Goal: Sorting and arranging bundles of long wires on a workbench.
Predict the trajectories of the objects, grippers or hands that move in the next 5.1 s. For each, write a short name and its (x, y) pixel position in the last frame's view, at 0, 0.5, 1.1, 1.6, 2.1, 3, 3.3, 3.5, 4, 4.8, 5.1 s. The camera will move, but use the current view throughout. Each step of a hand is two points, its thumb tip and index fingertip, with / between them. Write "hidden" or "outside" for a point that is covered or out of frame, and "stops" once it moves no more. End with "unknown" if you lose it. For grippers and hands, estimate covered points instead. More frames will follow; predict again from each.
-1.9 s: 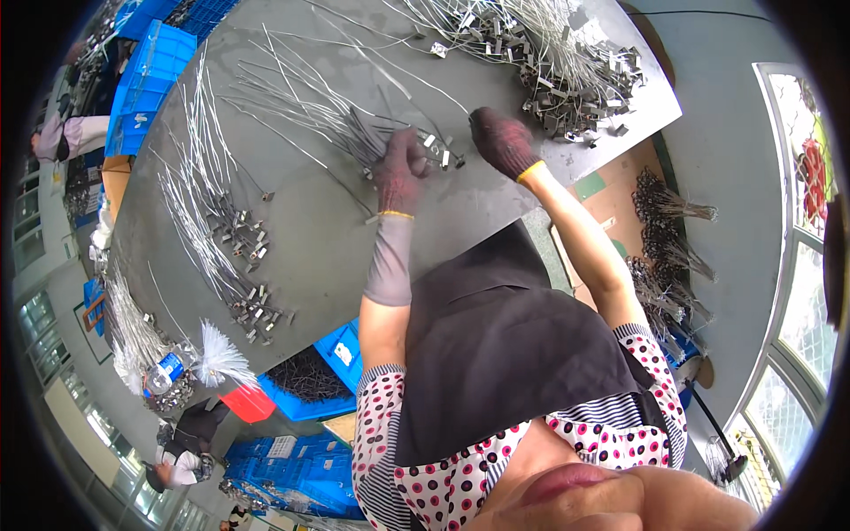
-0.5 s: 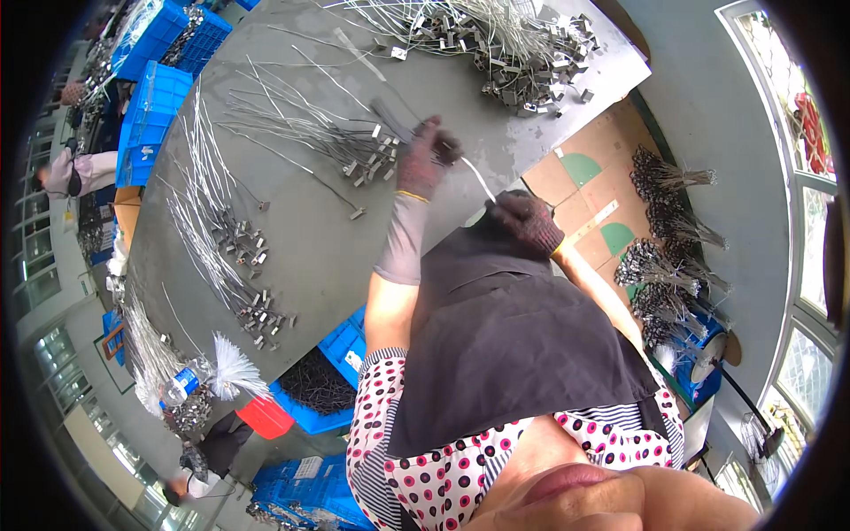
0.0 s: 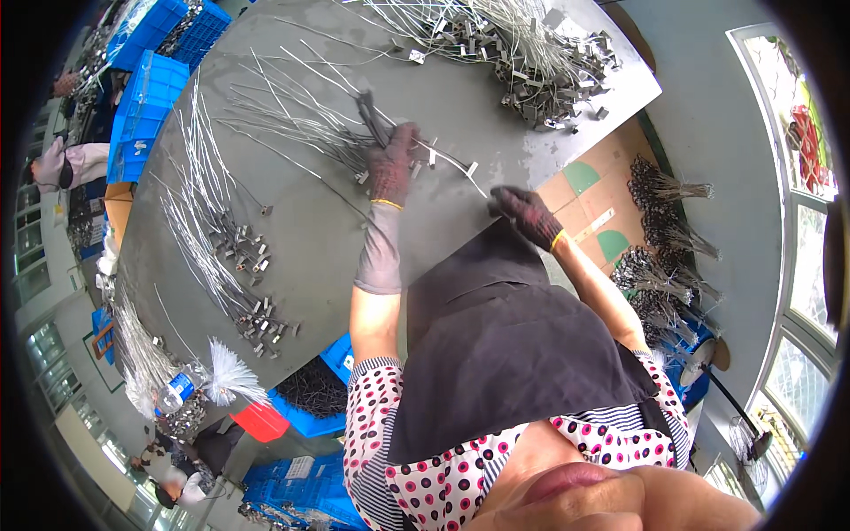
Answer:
bunch of short black sleeves: (373, 119) (397, 125) (359, 161) (404, 135) (365, 133) (417, 137) (444, 127) (408, 127) (363, 143) (451, 110) (392, 117)
white wire with metal connector: (392, 122) (371, 103) (371, 103) (371, 103) hidden hidden hidden hidden hidden hidden hidden
white wire with metal connector: hidden hidden (377, 58) (434, 125) (442, 151) (380, 111) (385, 97) (358, 97) (358, 97) hidden hidden
white wire with metal connector: hidden hidden hidden hidden hidden hidden hidden hidden outside (509, 161) (488, 171)
left hand: (405, 127)/(409, 129) (415, 140)/(423, 146) (384, 154)/(397, 151) (441, 131)/(448, 125) (397, 120)/(406, 114) (447, 141)/(452, 137) (456, 155)/(453, 143) (438, 133)/(439, 135) (394, 139)/(407, 151) (484, 120)/(493, 119) (429, 103)/(437, 98)
right hand: (503, 192)/(494, 196) (423, 101)/(431, 84) (447, 86)/(442, 81) (523, 219)/(517, 216) (565, 278)/(565, 284) (471, 111)/(459, 123) (441, 100)/(442, 97) (438, 63)/(453, 64) (463, 52)/(459, 63) (562, 282)/(556, 274) (566, 292)/(565, 289)

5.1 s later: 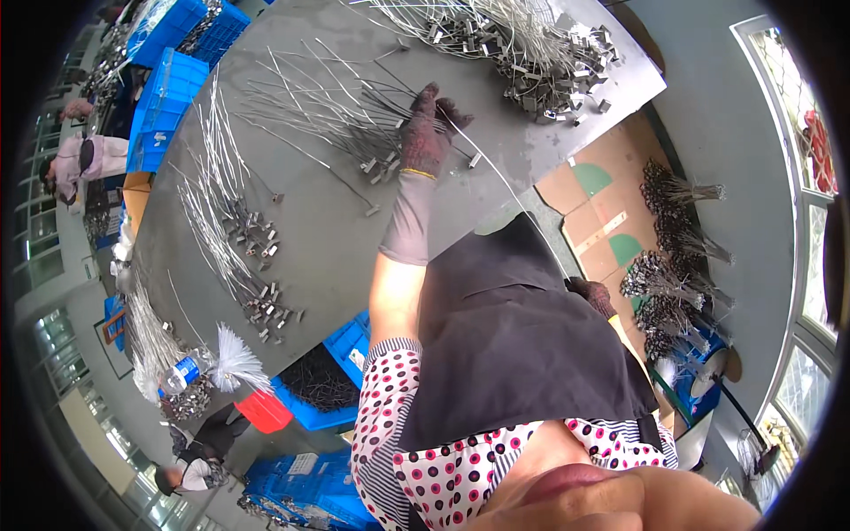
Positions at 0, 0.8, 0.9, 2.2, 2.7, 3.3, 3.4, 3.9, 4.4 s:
bunch of short black sleeves: (393, 109) (371, 132) (378, 140) (324, 136) (352, 128) (341, 165) (340, 172) (335, 186) (304, 247)
bundle of sleeved wires with connectors: (339, 119) (339, 119) (339, 119) (339, 119) (339, 119) (339, 119) (339, 119) (323, 138) (290, 201)
white wire with metal connector: (489, 162) (468, 168) (460, 165) (378, 140) (386, 133) (363, 148) (385, 106) hidden hidden
left hand: (428, 95)/(436, 91) (398, 116)/(403, 115) (409, 123)/(415, 121) (352, 113)/(361, 111) (381, 120)/(387, 121) (359, 161)/(360, 163) (354, 178)/(353, 185) (344, 194)/(348, 203) (306, 247)/(306, 261)
right hand: (571, 287)/(570, 285) (580, 281)/(579, 278) (571, 271)/(570, 267) (470, 164)/(466, 175) (459, 136)/(450, 153) (457, 168)/(467, 157) (437, 176)/(445, 164) (383, 128)/(392, 109) (325, 229)/(320, 216)

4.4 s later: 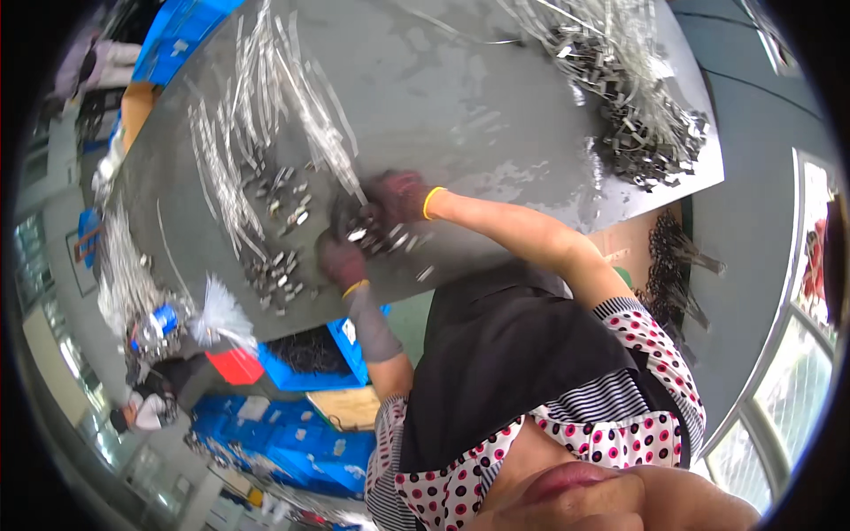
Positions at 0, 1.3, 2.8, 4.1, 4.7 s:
bunch of short black sleeves: (339, 219) (515, 125) (547, 149) (544, 163) (520, 158)
white wire with metal connector: hidden (579, 163) (571, 99) (545, 116) (545, 116)
white wire with metal connector: hidden hidden hidden (662, 161) (642, 128)
left hand: (343, 222)/(336, 234) (544, 138)/(555, 137) (566, 171)/(565, 175) (570, 190)/(566, 189) (553, 173)/(558, 167)
right hand: (374, 210)/(368, 192) (591, 269)/(583, 274) (579, 148)/(562, 153) (627, 190)/(621, 183) (621, 150)/(612, 144)

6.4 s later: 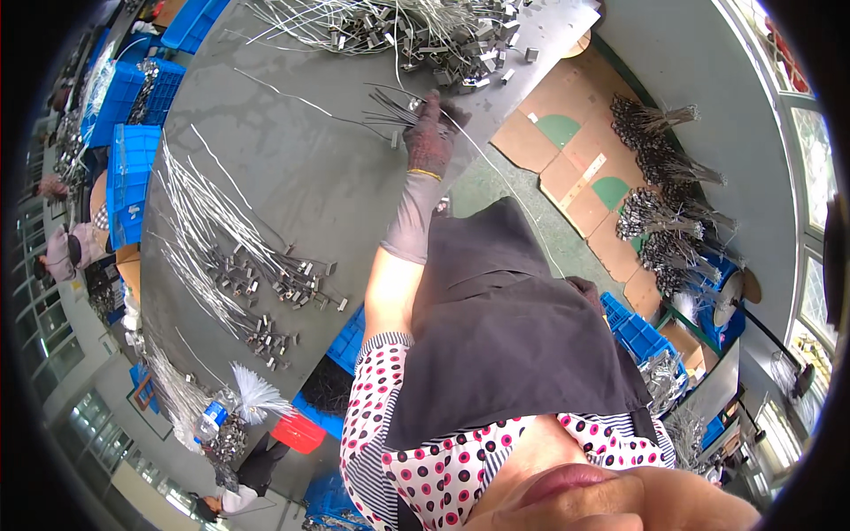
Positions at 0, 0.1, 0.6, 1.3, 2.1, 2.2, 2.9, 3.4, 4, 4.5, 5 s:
bunch of short black sleeves: (393, 113) (376, 120) (398, 146) (337, 155) (399, 112) (374, 107) (408, 135) (352, 131) (358, 113) (318, 158) (376, 119)
white wire with metal connector: (481, 153) (474, 155) (375, 104) (289, 118) stops
white wire with metal connector: hidden hidden hidden (405, 44) (493, 168) (478, 160) (356, 90) (315, 103) stops
white wire with metal connector: hidden hidden hidden hidden hidden hidden hidden hidden hidden (395, 18) (401, 39)
left hand: (436, 100)/(443, 103) (410, 101)/(419, 102) (433, 142)/(441, 136) (365, 149)/(375, 149) (437, 104)/(444, 105) (414, 96)/(421, 97) (439, 133)/(446, 131) (381, 126)/(394, 124) (388, 123)/(393, 128) (340, 153)/(354, 148) (399, 126)/(415, 125)
right hand: (566, 281)/(559, 283) (570, 282)/(564, 283) (502, 175)/(501, 164) (410, 108)/(416, 94) (559, 270)/(554, 272) (564, 272)/(559, 275) (471, 135)/(472, 129) (375, 109)/(391, 103) (368, 94)/(382, 120) (409, 51)/(423, 48) (436, 102)/(436, 96)

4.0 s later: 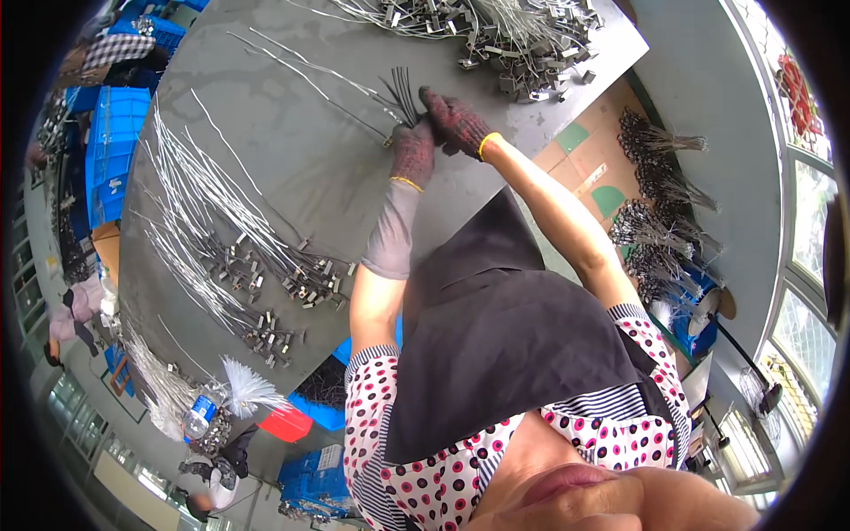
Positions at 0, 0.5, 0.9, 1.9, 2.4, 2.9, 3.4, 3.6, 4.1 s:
bunch of short black sleeves: (404, 101) (354, 145) (426, 112) (409, 95) (445, 124) (459, 138) (386, 135) (392, 131) (474, 117)
white wire with metal connector: hidden (466, 6) (487, 36) (517, 175) (512, 169) (385, 79) (352, 89) stops
white wire with metal connector: hidden hidden hidden hidden hidden hidden outside outside (503, 133)
left hand: (438, 118)/(439, 123) (381, 144)/(396, 139) (453, 125)/(466, 126) (445, 88)/(454, 83) (474, 123)/(485, 121) (493, 144)/(499, 142) (402, 147)/(402, 159) (431, 133)/(437, 131) (506, 132)/(512, 129)
right hand: (429, 85)/(430, 113) (466, 42)/(478, 42) (499, 109)/(495, 101) (574, 285)/(573, 292) (567, 250)/(568, 261) (496, 119)/(492, 122) (501, 29)/(503, 19) (513, 40)/(512, 29) (568, 251)/(567, 260)

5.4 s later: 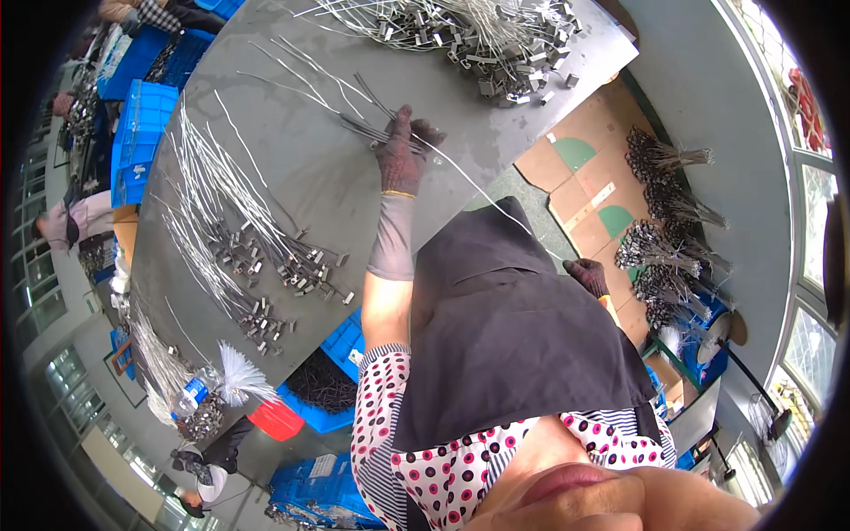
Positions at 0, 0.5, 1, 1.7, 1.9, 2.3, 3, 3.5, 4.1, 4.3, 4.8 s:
bunch of short black sleeves: (369, 127) (427, 138) (412, 114) (346, 164) (330, 162) (341, 147) (448, 108) (381, 105) (449, 140) (416, 128) (345, 161)
white wire with metal connector: (452, 162) (400, 98) (363, 87) (347, 82) stops
white wire with metal connector: hidden hidden hidden hidden hidden (441, 18) (489, 128) (472, 145) (392, 85) (361, 106) (325, 112)
left hand: (404, 113)/(409, 114) (452, 140)/(458, 135) (440, 130)/(444, 130) (371, 159)/(376, 164) (357, 154)/(366, 159) (372, 140)/(380, 141) (484, 112)/(493, 115) (416, 89)/(422, 87) (476, 139)/(480, 134) (441, 129)/(445, 130) (371, 152)/(383, 144)
right hand: (568, 262)/(571, 273) (482, 150)/(479, 150) (425, 123)/(421, 121) (446, 26)/(447, 20) (453, 35)/(460, 34) (446, 28)/(449, 20) (543, 234)/(538, 239) (572, 277)/(574, 286) (488, 110)/(482, 115) (424, 95)/(437, 92) (425, 39)/(440, 24)

